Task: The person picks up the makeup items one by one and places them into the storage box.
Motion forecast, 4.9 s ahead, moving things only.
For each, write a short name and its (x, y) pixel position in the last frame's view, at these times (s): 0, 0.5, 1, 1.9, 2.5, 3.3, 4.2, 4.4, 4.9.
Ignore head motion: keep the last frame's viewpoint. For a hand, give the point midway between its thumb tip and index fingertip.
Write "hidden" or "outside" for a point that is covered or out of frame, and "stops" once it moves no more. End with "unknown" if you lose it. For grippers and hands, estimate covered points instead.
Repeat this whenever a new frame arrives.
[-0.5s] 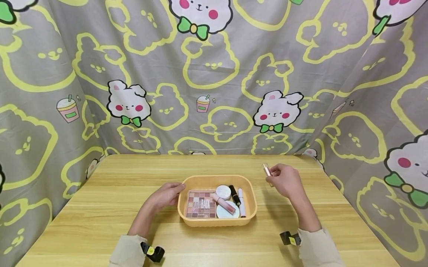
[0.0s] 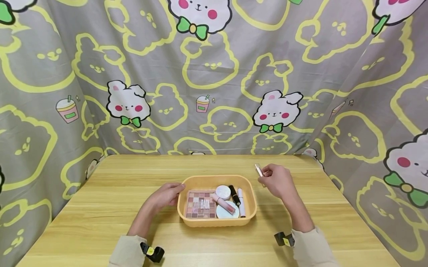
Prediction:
slim rose-gold lipstick tube: (260, 174) (253, 176) (241, 180) (225, 192) (219, 200) (217, 204) stops
right hand: (262, 177) (254, 179) (241, 185) (225, 197) (217, 203) (215, 208) stops

